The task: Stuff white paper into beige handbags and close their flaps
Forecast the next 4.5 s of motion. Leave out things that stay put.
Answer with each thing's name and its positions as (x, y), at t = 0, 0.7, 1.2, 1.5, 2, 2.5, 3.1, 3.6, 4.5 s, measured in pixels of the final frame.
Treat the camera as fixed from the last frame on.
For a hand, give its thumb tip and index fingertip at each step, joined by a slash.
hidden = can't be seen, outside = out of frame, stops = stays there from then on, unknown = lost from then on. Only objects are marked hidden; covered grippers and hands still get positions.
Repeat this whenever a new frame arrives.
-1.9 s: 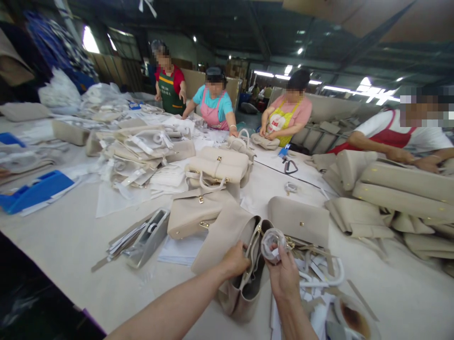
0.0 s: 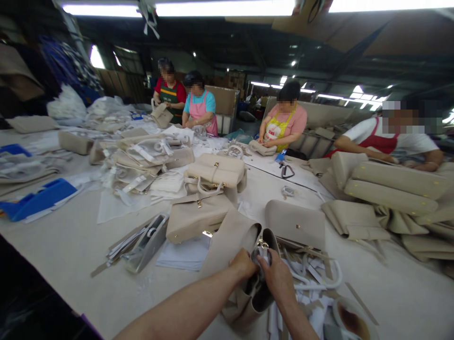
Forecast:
beige handbag: (241, 269) (242, 272) (229, 264) (227, 261) (230, 259) (228, 257) (237, 266) stops
coiled strap wrapped in white paper: (261, 257) (260, 256) (243, 263) (239, 261) (238, 261) (237, 251) (234, 276) hidden hidden
left hand: (260, 270)/(251, 259) (254, 264)/(251, 253) (236, 264)/(242, 262) (238, 277)/(234, 265) (236, 270)/(237, 257) (231, 282)/(235, 279) (232, 292)/(232, 297) (230, 296)/(230, 298) (256, 275)/(253, 277)
right hand: (262, 255)/(267, 250) (261, 255)/(261, 251) (248, 258)/(255, 254) (246, 268)/(247, 247) (246, 258)/(236, 250) (243, 247)/(238, 241) (248, 280)/(238, 281) (247, 272)/(237, 268) (264, 268)/(262, 267)

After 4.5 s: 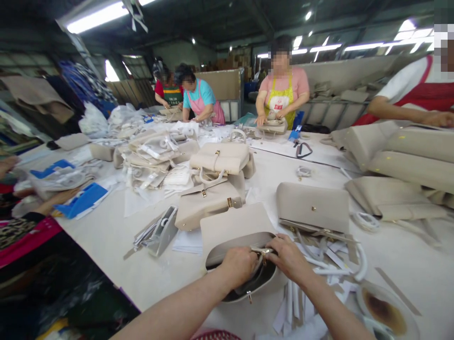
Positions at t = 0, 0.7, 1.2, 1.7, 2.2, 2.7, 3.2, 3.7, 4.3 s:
beige handbag: (239, 253) (241, 255) (240, 255) (243, 262) (243, 260) (242, 263) (238, 257) (231, 255) (236, 247)
left hand: (258, 260)/(256, 262) (265, 258)/(264, 253) (255, 247)/(252, 250) (209, 264)/(205, 271) (211, 233)/(215, 232) (204, 282)/(218, 269) (213, 246)/(212, 231) (210, 235)/(214, 234) (215, 239)/(225, 236)

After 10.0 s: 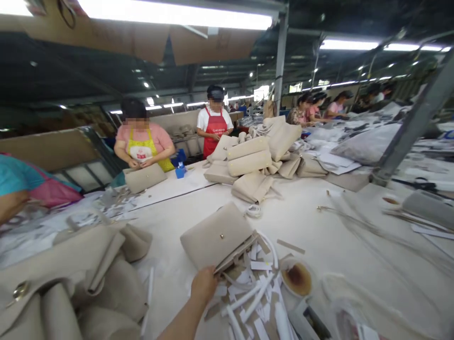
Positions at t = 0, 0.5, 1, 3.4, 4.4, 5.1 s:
beige handbag: (217, 239) (172, 294) outside outside outside outside
coiled strap wrapped in white paper: (348, 321) (303, 338) outside hidden outside outside
left hand: (217, 274)/(216, 271) (114, 268)/(128, 252) unknown

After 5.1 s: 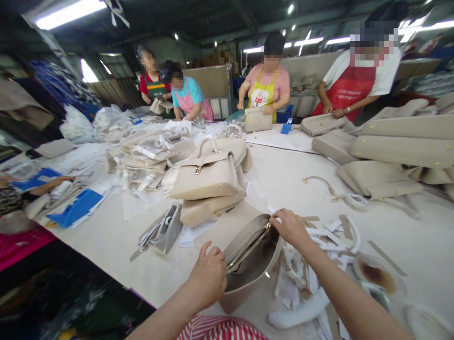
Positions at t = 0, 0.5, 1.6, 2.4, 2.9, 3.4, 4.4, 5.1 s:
beige handbag: (245, 257) (241, 257) (232, 254) (231, 258) (236, 259) (235, 257) (235, 270) (232, 270)
coiled strap wrapped in white paper: (293, 263) (288, 265) (225, 250) (234, 245) (226, 263) hidden hidden hidden
left hand: (226, 276)/(227, 278) (238, 265)/(246, 261) (237, 273)/(236, 260) (229, 271)/(235, 258) (227, 262)/(226, 264) (224, 266)/(225, 269) (262, 253)/(262, 253) (209, 276)/(207, 281)
right hand: (275, 217)/(276, 218) (289, 273)/(290, 270) (250, 245)/(239, 246) (257, 239)/(242, 229) (253, 260)/(237, 249) unknown

